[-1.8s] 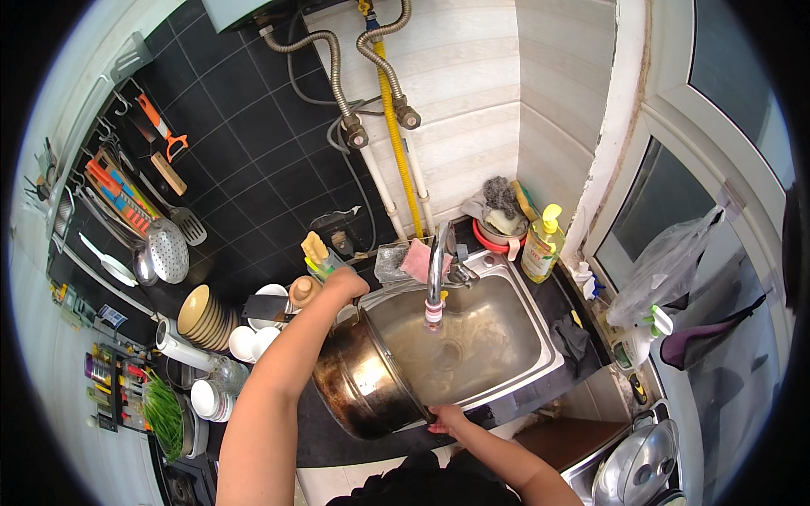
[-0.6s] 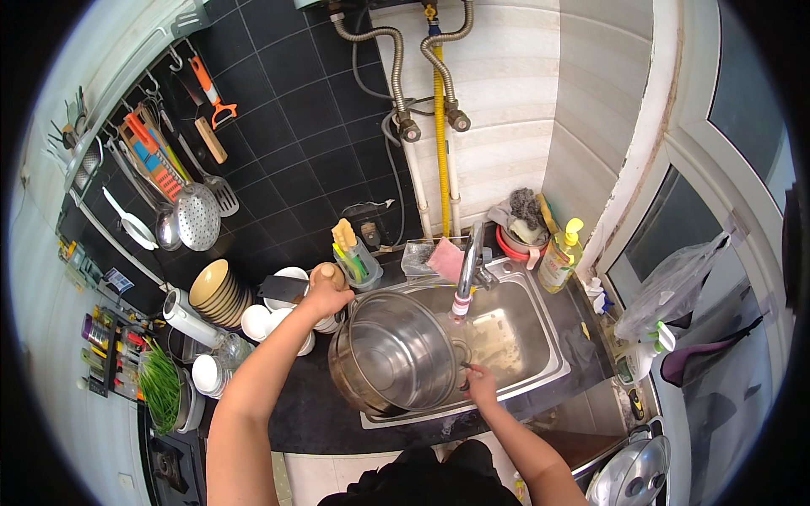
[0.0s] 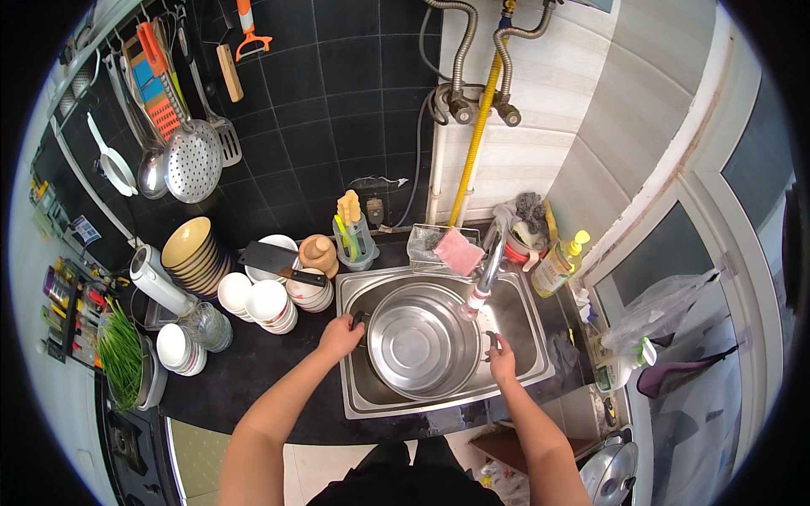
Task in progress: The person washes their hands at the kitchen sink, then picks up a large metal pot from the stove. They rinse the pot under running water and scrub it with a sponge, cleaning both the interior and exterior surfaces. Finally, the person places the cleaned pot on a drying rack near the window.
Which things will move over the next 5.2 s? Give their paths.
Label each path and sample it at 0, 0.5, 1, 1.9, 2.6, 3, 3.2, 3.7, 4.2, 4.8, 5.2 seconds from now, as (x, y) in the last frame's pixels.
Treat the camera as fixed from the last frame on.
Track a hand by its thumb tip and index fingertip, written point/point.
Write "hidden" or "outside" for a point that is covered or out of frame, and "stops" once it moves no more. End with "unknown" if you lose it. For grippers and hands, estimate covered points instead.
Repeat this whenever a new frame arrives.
large steel pot with black handles: (421, 342) (428, 349) (429, 350) (429, 345) (429, 345) (429, 345) (429, 345) (429, 345) (428, 351) (434, 355) (432, 346)
dark gray mesh scrubber: hidden (431, 246) (431, 246) (425, 212) (385, 302) (431, 349) (436, 348) (452, 370) (437, 355) (438, 361) (429, 340)
left hand: (362, 326)/(350, 331) (375, 355)/(364, 351) (378, 347)/(372, 342) (421, 221)/(413, 221) (372, 310)/(369, 308) (416, 348)/(413, 348) (427, 348)/(423, 347) (454, 369)/(453, 361) (375, 360)/(368, 355) (377, 357)/(375, 359) (374, 343)/(380, 359)
right hand: (491, 348)/(496, 335) (491, 345)/(493, 331) (500, 324)/(500, 314) (476, 265)/(481, 251) (499, 281)/(499, 281) (485, 292)/(486, 289) (491, 299)/(493, 292) (453, 351)/(448, 350) (448, 347)/(443, 349) (432, 370)/(431, 360) (428, 354)/(420, 340)

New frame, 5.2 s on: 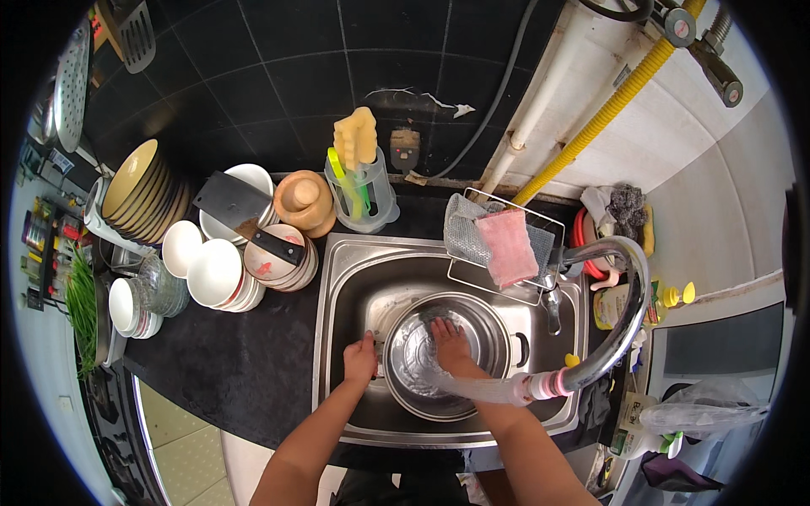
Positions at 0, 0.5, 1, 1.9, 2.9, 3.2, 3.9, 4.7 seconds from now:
dark gray mesh scrubber: (442, 324) (444, 324) (428, 352) (396, 403) (407, 402) (465, 327) (485, 324) (385, 374)
left hand: (370, 332)/(373, 356) (367, 325)/(368, 351) (371, 338)/(367, 363) (369, 342)/(367, 367) (377, 345)/(376, 369) (379, 344)/(378, 367) (389, 341)/(386, 362) (358, 342)/(362, 366)
right hand: (437, 348)/(431, 327) (436, 349)/(438, 324) (401, 391)/(395, 387) (401, 402)/(396, 402) (431, 406)/(427, 405) (458, 360)/(463, 345) (484, 344)/(480, 325) (381, 386)/(375, 372)

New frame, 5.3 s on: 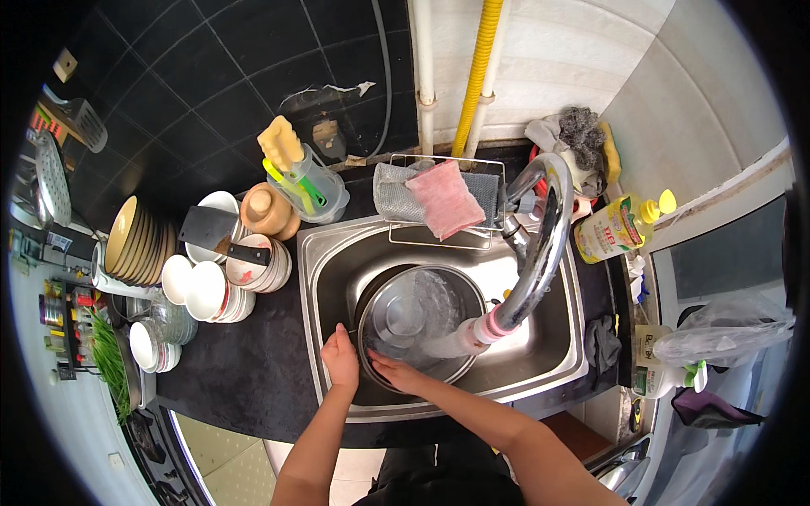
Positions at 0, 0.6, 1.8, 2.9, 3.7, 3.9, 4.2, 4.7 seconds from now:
large steel pot with black handles: (420, 326) (415, 328) (412, 330) (400, 329) (423, 312) (427, 301) (433, 298) (438, 316)
dark gray mesh scrubber: (377, 355) (377, 366) (447, 300) (416, 365) hidden hidden hidden hidden
left hand: (339, 326)/(350, 348) (333, 325)/(345, 348) (380, 274)/(375, 294) (378, 272)/(374, 271) (395, 274)/(386, 255) (367, 294)/(357, 280) (409, 350)/(393, 350) (362, 336)/(378, 357)
right hand: (378, 368)/(372, 358) (384, 379)/(375, 363) (431, 331)/(432, 318) (421, 378)/(414, 365) (486, 320)/(478, 314) (475, 342)/(469, 335) (463, 359)/(453, 346) (459, 344)/(458, 338)

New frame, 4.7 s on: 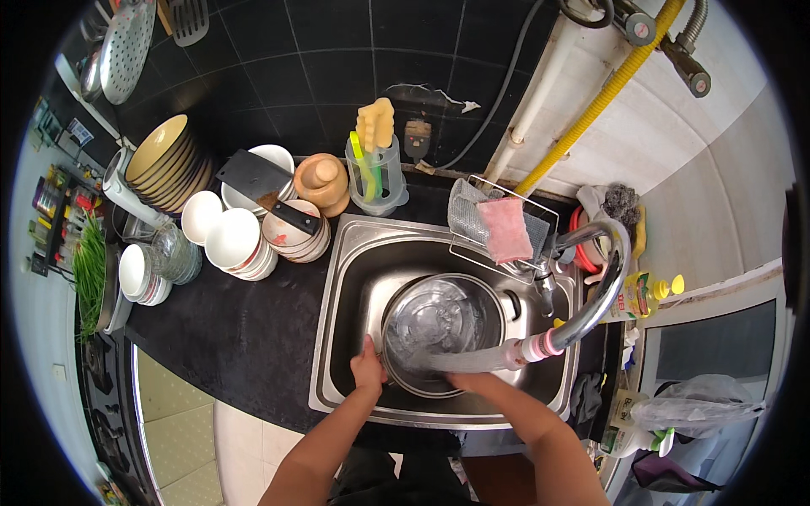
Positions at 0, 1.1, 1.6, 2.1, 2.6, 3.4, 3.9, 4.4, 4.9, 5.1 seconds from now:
large steel pot with black handles: (443, 334) (438, 323) (436, 324) (447, 322) (434, 317) (430, 312) (441, 319) (440, 323) (440, 330) (444, 332)
dark gray mesh scrubber: hidden (381, 365) (397, 368) (414, 356) (454, 330) (385, 341) (420, 361) (476, 337) (440, 371) (425, 385)
left hand: (370, 333)/(379, 357) (357, 326)/(362, 349) (360, 329)/(367, 352) (370, 324)/(375, 348) (361, 325)/(368, 347) (361, 325)/(369, 347) (369, 326)/(375, 348) (376, 330)/(379, 352) stops
right hand: (451, 367)/(451, 360) (384, 369)/(386, 353) (405, 378)/(406, 370) (415, 355)/(415, 356) (447, 346)/(450, 341) (388, 352)/(385, 342) (421, 358)/(421, 355) (468, 341)/(473, 332) (446, 368)/(452, 358) (433, 385)/(434, 376)

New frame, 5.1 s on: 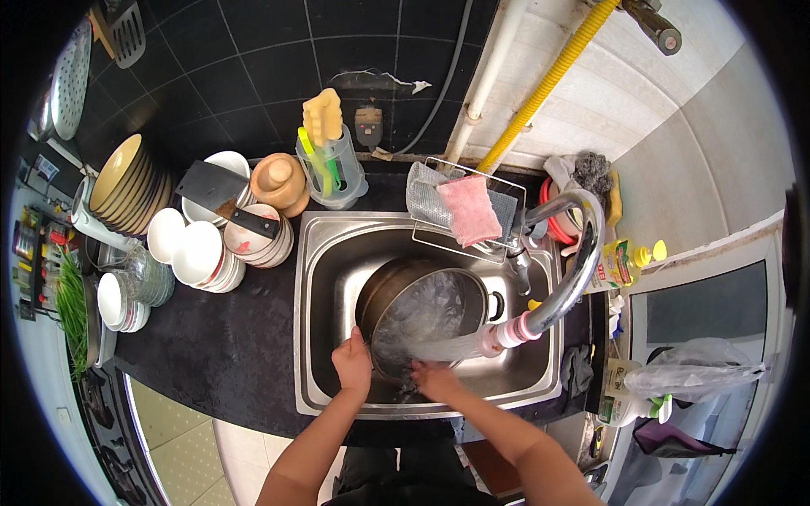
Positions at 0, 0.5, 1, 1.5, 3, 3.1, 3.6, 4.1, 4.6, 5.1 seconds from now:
dark gray mesh scrubber: (411, 374) (438, 351) (464, 327) hidden (398, 359) (408, 367) (427, 352) (457, 327) (423, 351) (452, 330)
left hand: (356, 328)/(362, 353) (354, 326)/(364, 353) (355, 324)/(362, 347) (356, 321)/(366, 346) (390, 335)/(381, 350) (382, 333)/(376, 349) (379, 326)/(373, 343) (382, 326)/(376, 343) stops
right hand: (420, 374)/(419, 364) (439, 365)/(437, 353) (450, 359)/(449, 347) (441, 361)/(441, 348) (397, 360)/(400, 352) (416, 365)/(415, 357) (437, 355)/(436, 353) (454, 343)/(455, 342) (434, 355)/(435, 353) (451, 344)/(452, 342)

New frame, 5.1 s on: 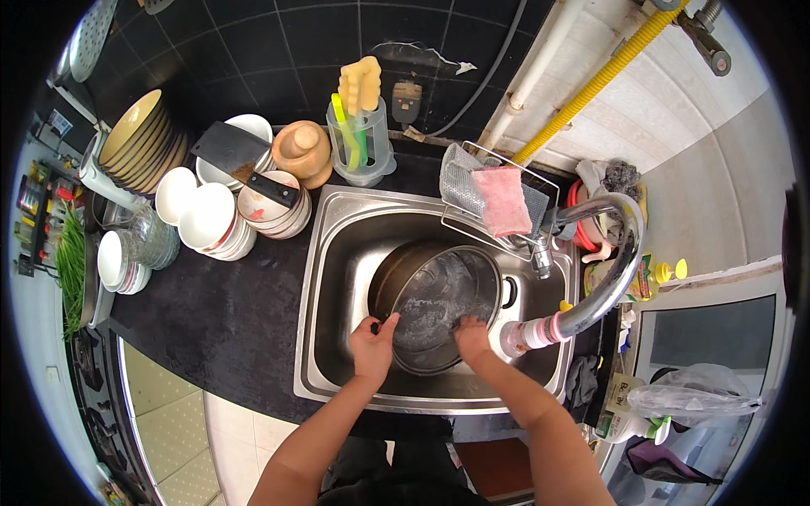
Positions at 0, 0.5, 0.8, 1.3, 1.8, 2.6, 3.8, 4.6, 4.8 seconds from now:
large steel pot with black handles: (435, 307) (438, 309) (432, 306) (426, 310) (430, 317) (430, 317) (422, 312) (400, 304) (388, 317)
dark gray mesh scrubber: (459, 325) (445, 331) (395, 343) (382, 344) (372, 333) (379, 313) (458, 276) (406, 349) hidden
left hand: (395, 316)/(386, 334) (394, 321)/(384, 339) (387, 324)/(380, 340) (369, 327)/(357, 342) (366, 332)/(355, 349) (373, 330)/(358, 347) (376, 321)/(368, 337) (435, 303)/(418, 318) (442, 314)/(426, 325)
right hand: (457, 339)/(457, 337) (442, 335)/(447, 331) (396, 348)/(395, 348) (388, 349)/(390, 348) (370, 337)/(370, 333) (376, 312)/(377, 289) (462, 304)/(456, 280) (406, 346)/(409, 348) (379, 350)/(380, 349)

